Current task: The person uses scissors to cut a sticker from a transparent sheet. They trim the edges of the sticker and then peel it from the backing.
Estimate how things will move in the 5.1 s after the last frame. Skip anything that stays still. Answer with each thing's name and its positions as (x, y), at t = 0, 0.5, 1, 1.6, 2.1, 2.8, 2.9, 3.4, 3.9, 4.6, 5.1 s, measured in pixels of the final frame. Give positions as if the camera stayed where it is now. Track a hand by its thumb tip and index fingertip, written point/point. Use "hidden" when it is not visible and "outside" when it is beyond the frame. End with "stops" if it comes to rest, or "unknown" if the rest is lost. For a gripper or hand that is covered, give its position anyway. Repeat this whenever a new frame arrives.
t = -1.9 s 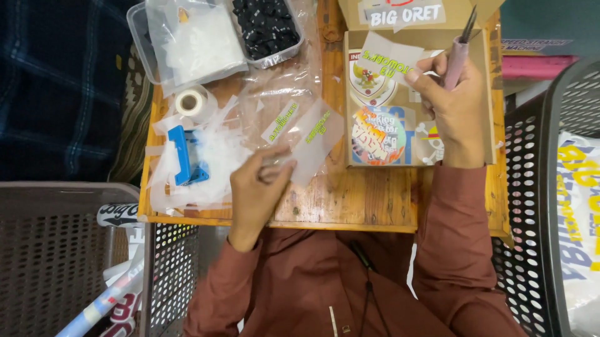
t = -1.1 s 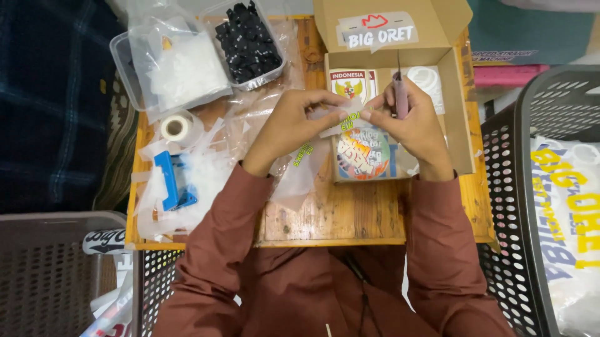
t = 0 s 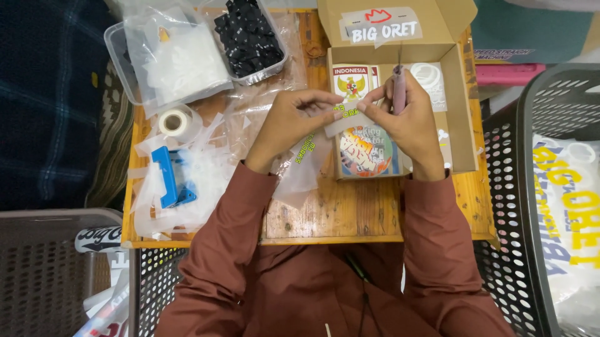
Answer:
pink-handled snip scissors: (398, 84) (397, 75) (366, 100) (364, 102) (365, 105) (369, 103) (369, 103) (367, 103) (365, 105) (369, 104) (370, 106)
small translucent sticker with green lettering: (347, 115) (320, 71) (345, 28) (355, 43) (355, 44) (364, 51) (364, 52) (365, 53) (363, 52) (369, 58) (370, 63)
left hand: (340, 118)/(341, 101) (312, 80)/(309, 74) (333, 39)/(333, 36) (345, 56)/(344, 50) (346, 58)/(345, 50) (356, 67)/(351, 54) (356, 66)/(352, 55) (355, 68)/(351, 55) (353, 65)/(350, 55) (361, 73)/(357, 62) (362, 76)/(359, 63)
right hand: (359, 106)/(386, 97) (402, 72)/(384, 82) (376, 87)/(350, 97) (372, 89)/(349, 99) (373, 89)/(354, 102) (378, 87)/(360, 103) (378, 88)/(358, 102) (375, 88)/(359, 102) (375, 89)/(352, 94) (378, 90)/(360, 104) (380, 89)/(365, 103)

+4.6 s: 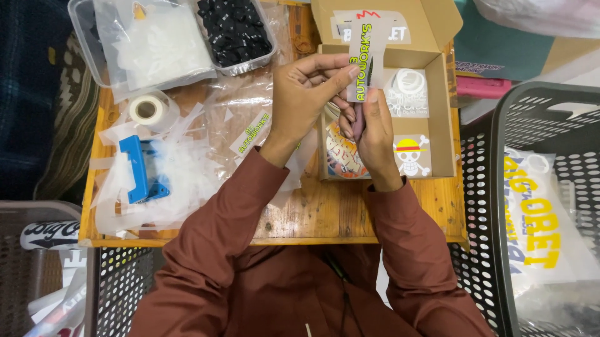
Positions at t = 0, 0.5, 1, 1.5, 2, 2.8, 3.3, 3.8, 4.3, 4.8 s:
pink-handled snip scissors: (361, 106) (362, 107) (363, 112) (363, 112) (362, 102) (364, 103) (369, 99) (372, 97) (373, 97) (368, 96)
small translucent sticker with green lettering: (365, 59) (366, 64) (369, 69) (366, 70) (358, 81) (359, 84) (361, 87) (364, 92) (365, 95) (359, 101)
left hand: (356, 73)/(352, 61) (357, 76)/(354, 63) (361, 81)/(358, 69) (358, 78)/(356, 63) (353, 71)/(352, 75) (354, 74)/(352, 80) (358, 79)/(355, 86) (361, 83)/(358, 89) (363, 86)/(359, 93) (359, 92)/(349, 98)
right hand: (371, 92)/(351, 104) (372, 91)/(356, 105) (376, 91)/(360, 106) (374, 91)/(356, 102) (371, 92)/(357, 108) (372, 92)/(355, 107) (375, 91)/(354, 101) (377, 89)/(362, 107) (380, 90)/(366, 108) (375, 92)/(355, 98)

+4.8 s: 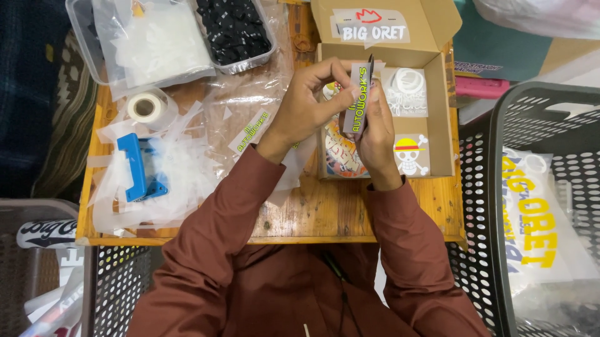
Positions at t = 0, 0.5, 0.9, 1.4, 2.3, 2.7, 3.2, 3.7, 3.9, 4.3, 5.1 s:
pink-handled snip scissors: (367, 94) (368, 94) (369, 101) (366, 107) (393, 97) (302, 115) (157, 125) (181, 118) (323, 64) (380, 75) (370, 77)
small translucent sticker with green lettering: (358, 98) (359, 99) (360, 97) (346, 81) (318, 81) (305, 68) (302, 83) (320, 72) (301, 91) (329, 107) (307, 73)
thin blank translucent strip: hidden hidden hidden hidden (342, 89) (232, 156) hidden hidden hidden hidden hidden
left hand: (358, 89)/(348, 95) (358, 92)/(349, 95) (357, 90)/(349, 92) (343, 73)/(341, 77) (310, 72)/(313, 76) (297, 67)/(301, 71) (293, 72)/(300, 76) (310, 66)/(313, 63) (308, 82)/(303, 84) (333, 99)/(334, 96) (324, 75)/(321, 78)
right hand: (374, 89)/(354, 96) (374, 89)/(353, 88) (373, 88)/(351, 104) (381, 91)/(350, 110) (349, 92)/(381, 94) (251, 142)/(286, 128) (164, 149)/(160, 132) (180, 138)/(178, 118) (279, 78)/(291, 74) (335, 91)/(370, 84) (349, 72)/(355, 86)

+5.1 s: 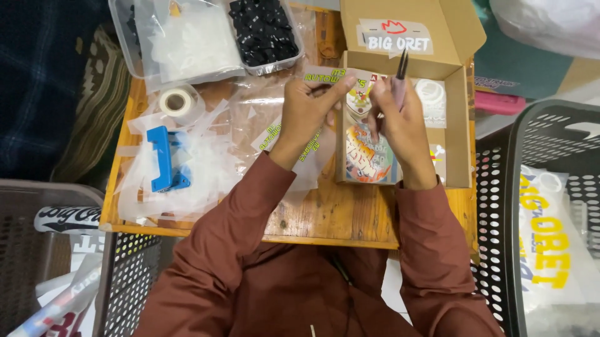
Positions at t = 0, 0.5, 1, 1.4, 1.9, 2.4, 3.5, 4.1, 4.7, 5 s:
pink-handled snip scissors: (398, 86) (376, 106) (379, 103) (379, 103) (381, 104) (381, 106) (387, 103) (386, 104) (391, 103) (402, 97)
small translucent sticker with green lettering: (336, 80) (350, 56) (352, 64) (356, 66) (357, 69) (356, 70) (359, 77) (359, 76) (355, 75) (353, 71)
left hand: (354, 82)/(348, 85) (371, 56)/(369, 58) (374, 67)/(373, 72) (379, 73)/(369, 62) (381, 74)/(372, 63) (379, 75)/(371, 65) (382, 82)/(380, 78) (381, 83)/(375, 72) (376, 79)/(368, 71) (373, 76)/(366, 74)
right hand: (378, 81)/(381, 94) (389, 88)/(365, 100) (390, 90)/(371, 102) (395, 92)/(370, 95) (398, 90)/(374, 93) (398, 89)/(375, 93) (404, 91)/(380, 96) (403, 90)/(380, 98) (408, 89)/(385, 96) (420, 82)/(393, 85)

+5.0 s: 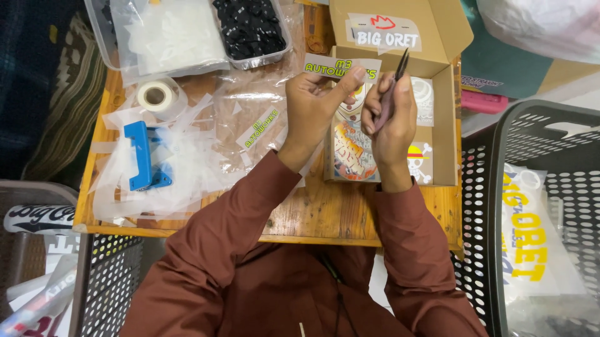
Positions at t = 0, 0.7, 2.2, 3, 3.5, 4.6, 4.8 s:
pink-handled snip scissors: (390, 95) (411, 85) (342, 114) (350, 109) (354, 107) (391, 94) (406, 89)
small translucent sticker with green lettering: (341, 68) (357, 72) (324, 168) (282, 151) (277, 147) stops
larger translucent sheet with green lettering: (307, 164) (307, 164) (307, 164) (307, 164) (310, 165) (351, 79) (346, 81)
left hand: (361, 74)/(354, 72) (365, 72)/(361, 86) (261, 133)/(265, 108) (253, 124)/(255, 123) (289, 145)/(279, 138) (312, 68)/(308, 64) (309, 80)/(300, 76)
right hand: (408, 81)/(381, 83) (385, 78)/(386, 79) (324, 119)/(324, 112) (334, 111)/(333, 108) (338, 108)/(337, 107) (366, 95)/(370, 92) (379, 88)/(382, 84)

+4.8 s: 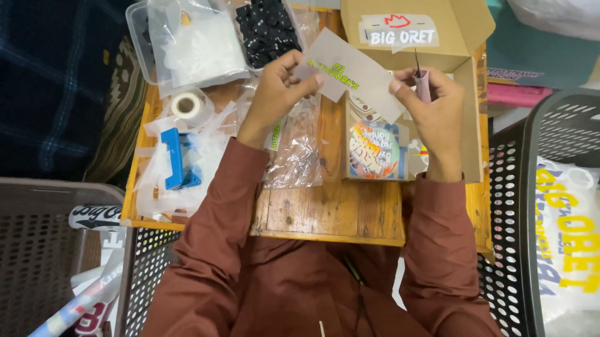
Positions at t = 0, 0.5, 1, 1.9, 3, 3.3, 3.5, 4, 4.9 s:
pink-handled snip scissors: (422, 82) (414, 90) (416, 85) (370, 104) stops
larger translucent sheet with green lettering: (349, 76) (345, 76) (350, 87) (355, 59) (362, 62) stops
left hand: (322, 79)/(314, 76) (328, 74)/(330, 62) (336, 99)/(345, 76) (331, 83)/(328, 52) (338, 88)/(334, 53) (339, 89)/(334, 53) stops
right hand: (393, 83)/(397, 79) (388, 88)/(392, 81) (394, 84)/(395, 77) (373, 89)/(359, 102) (378, 88)/(361, 99) (377, 87)/(363, 100) (378, 88)/(363, 100) (379, 87)/(364, 100) (378, 87)/(369, 99)

